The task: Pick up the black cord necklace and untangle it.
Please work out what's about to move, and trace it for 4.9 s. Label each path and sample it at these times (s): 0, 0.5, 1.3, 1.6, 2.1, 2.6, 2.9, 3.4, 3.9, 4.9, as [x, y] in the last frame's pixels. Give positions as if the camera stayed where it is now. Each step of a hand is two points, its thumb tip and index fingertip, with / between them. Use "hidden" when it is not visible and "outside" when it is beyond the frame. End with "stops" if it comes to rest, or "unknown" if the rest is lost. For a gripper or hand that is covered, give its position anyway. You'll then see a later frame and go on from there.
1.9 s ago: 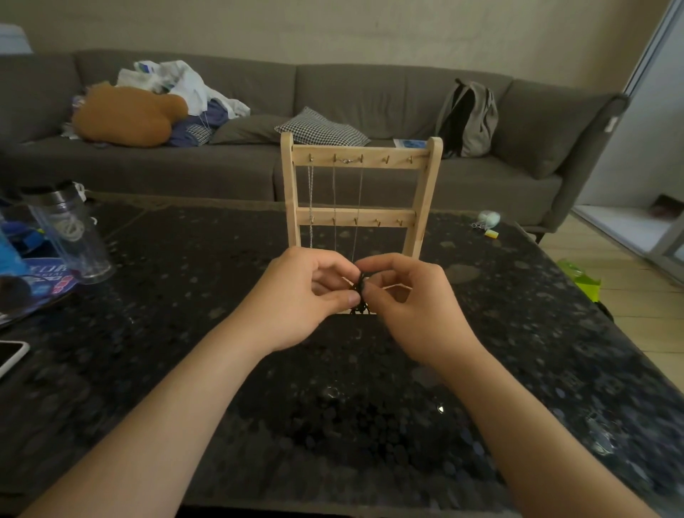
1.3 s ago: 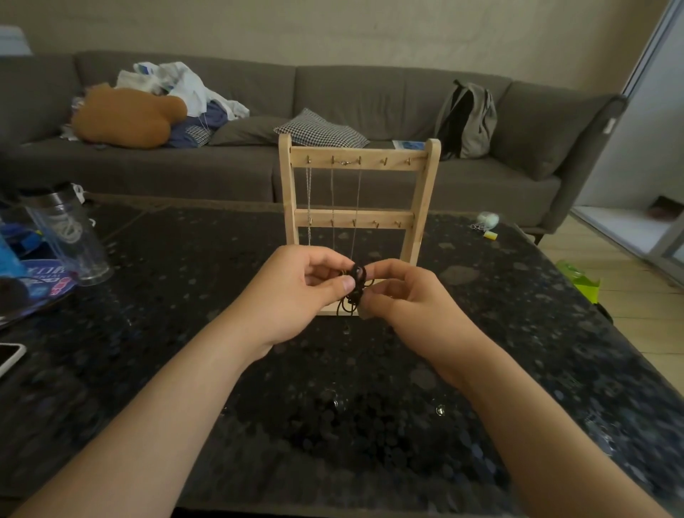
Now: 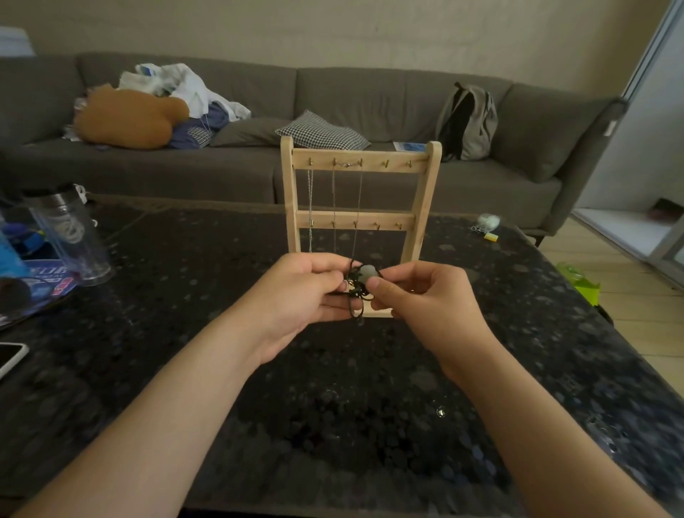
black cord necklace with pale pendant: [359, 284] [361, 286] [370, 283] [362, 295] [364, 295] [352, 293] [352, 302] [353, 292] [367, 303] [352, 288]
left hand: [337, 279]/[363, 273] [349, 273]/[374, 263] [332, 280]/[332, 275] [335, 298]/[349, 311] [350, 283]/[362, 301] [359, 274]/[364, 288] [345, 273]/[357, 270] [326, 269]/[347, 262] [358, 273]/[358, 262] [328, 261]/[336, 268]
right hand: [372, 280]/[377, 279] [369, 288]/[370, 263] [398, 264]/[391, 252] [381, 277]/[373, 269] [380, 276]/[389, 255] [371, 279]/[367, 274] [362, 286]/[365, 262] [373, 273]/[365, 275] [378, 269]/[364, 273] [384, 279]/[377, 283]

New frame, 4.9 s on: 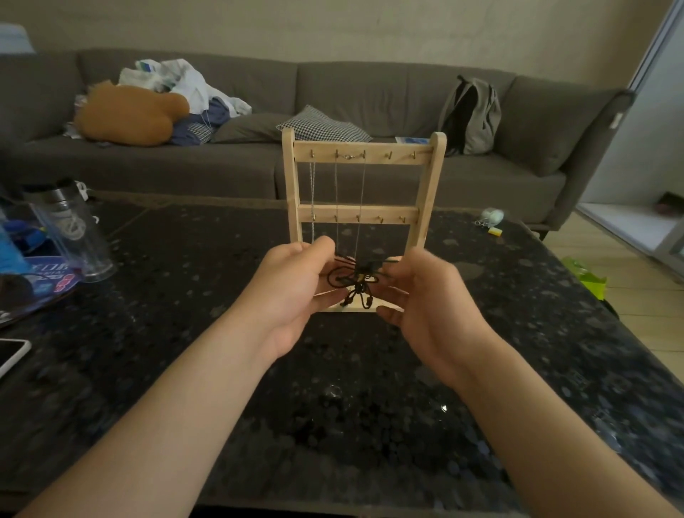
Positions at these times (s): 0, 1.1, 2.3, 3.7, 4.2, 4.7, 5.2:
black cord necklace with pale pendant: [356, 282] [379, 294] [362, 291] stops
left hand: [331, 255]/[339, 262] [373, 286]/[374, 276] [360, 275]/[364, 268] [351, 263]/[357, 257] [357, 260]/[357, 256] [338, 271]/[353, 269] [350, 279]/[351, 259]
right hand: [388, 273]/[381, 276] [391, 269]/[396, 259] [368, 282]/[381, 256] [374, 292]/[369, 278] [367, 282]/[368, 289] [388, 270]/[381, 281] [398, 268]/[386, 274]

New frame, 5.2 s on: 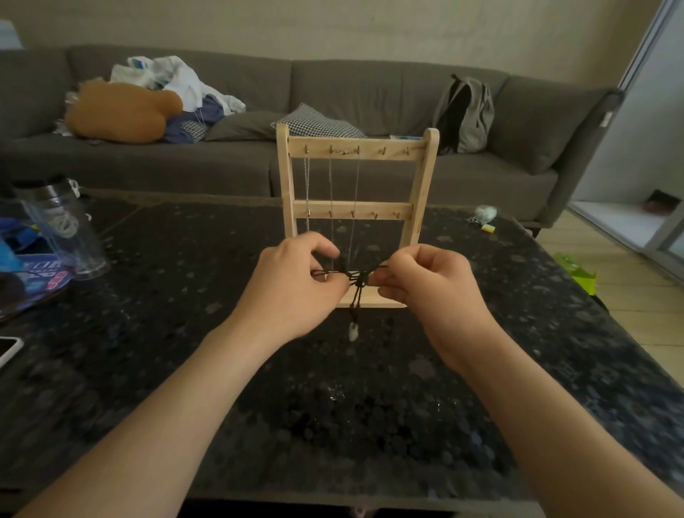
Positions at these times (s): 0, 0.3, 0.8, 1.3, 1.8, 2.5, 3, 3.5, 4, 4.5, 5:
black cord necklace with pale pendant: [358, 282] [366, 285] [362, 283] [352, 277] [353, 281] [351, 281] [352, 280] [354, 283] [348, 288] [342, 274] [348, 270]
left hand: [345, 272]/[346, 253] [361, 268]/[363, 276] [355, 257]/[358, 250] [344, 257]/[344, 250] [351, 263]/[351, 258] [344, 242]/[355, 260] [338, 263]/[340, 269] [345, 244]/[349, 244] [349, 243]/[352, 240] [320, 222]/[351, 237] [314, 238]/[318, 217]
right hand: [392, 261]/[380, 268] [399, 255]/[385, 258] [369, 274]/[366, 255] [376, 268]/[372, 256] [372, 268]/[374, 254] [366, 279]/[354, 263] [387, 258]/[371, 262] [377, 274]/[360, 276] [363, 281]/[354, 271] [362, 273]/[352, 276] [366, 268]/[357, 277]

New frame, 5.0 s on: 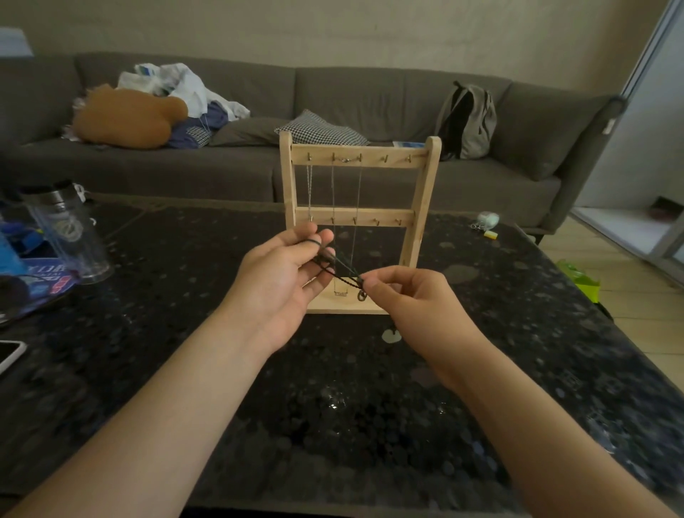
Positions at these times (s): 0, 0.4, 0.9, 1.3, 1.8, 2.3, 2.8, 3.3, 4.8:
black cord necklace with pale pendant: [349, 278] [350, 278] [348, 286] [355, 285] [368, 294] [364, 291] [370, 288] [353, 294] [365, 284]
left hand: [316, 245]/[320, 224] [321, 239]/[329, 238] [315, 265]/[314, 234] [326, 255]/[353, 265] [360, 274]/[374, 263] [353, 268]/[373, 257] [359, 270]/[371, 256] [338, 258]/[343, 249] [362, 285]/[345, 301]
right hand: [368, 276]/[358, 285] [375, 268]/[368, 295] [372, 290]/[364, 292] [376, 272]/[366, 276] [380, 266]/[360, 284] [371, 292]/[364, 288] [377, 279]/[366, 280] [365, 299]/[361, 282] [378, 280]/[374, 267]

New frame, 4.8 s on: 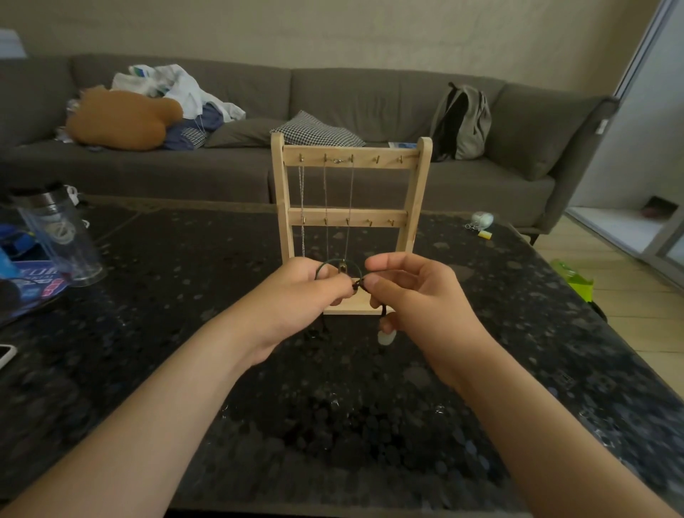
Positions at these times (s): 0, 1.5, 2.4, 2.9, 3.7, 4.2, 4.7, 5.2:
black cord necklace with pale pendant: [357, 284] [346, 298] [348, 300] [347, 286] [348, 303] [351, 300] [356, 304] [358, 297]
left hand: [354, 286]/[337, 301] [351, 283]/[358, 296] [332, 277]/[345, 289] [309, 273]/[323, 270] [309, 272]/[309, 258] [350, 313]/[340, 271] [357, 322]/[336, 286] [355, 304]/[311, 288]
right hand: [370, 281]/[366, 268] [366, 274]/[364, 277] [369, 288]/[359, 315] [400, 277]/[391, 268] [378, 292]/[366, 294] [371, 279]/[347, 291] [407, 261]/[374, 264] [424, 274]/[401, 248]

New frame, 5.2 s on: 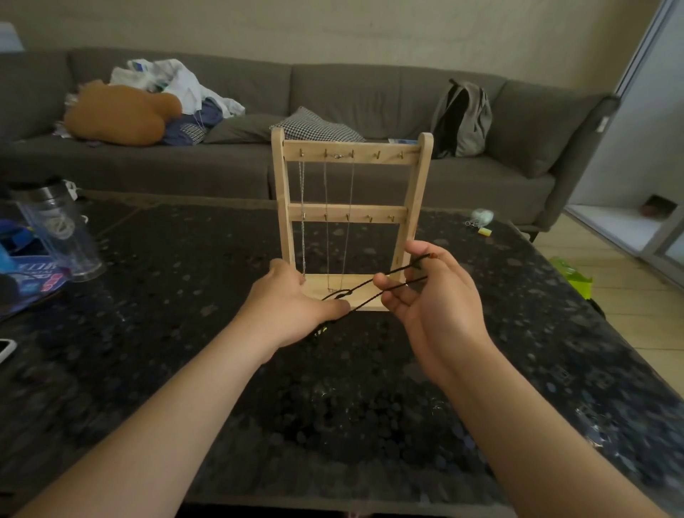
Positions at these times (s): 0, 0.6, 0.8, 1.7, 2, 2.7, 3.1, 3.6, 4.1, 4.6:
black cord necklace with pale pendant: [358, 293] [358, 302] [357, 303] [357, 296] [350, 303] [350, 300] [368, 294] [377, 300] [364, 291] [372, 293]
left hand: [355, 299]/[310, 283] [345, 273]/[345, 296] [345, 265]/[353, 291] [342, 286]/[353, 270] [340, 269]/[349, 262] [342, 272]/[353, 239] [336, 274]/[348, 245] [350, 261]/[355, 263] [347, 265]/[358, 248] [354, 263]/[356, 248]
right hand: [424, 269]/[401, 244] [399, 286]/[396, 284] [389, 301]/[383, 291] [372, 302]/[356, 318] [356, 288]/[348, 285] [370, 285]/[352, 285] [378, 269]/[366, 287] [371, 260]/[374, 274] [366, 266]/[357, 275] [377, 268]/[364, 250]

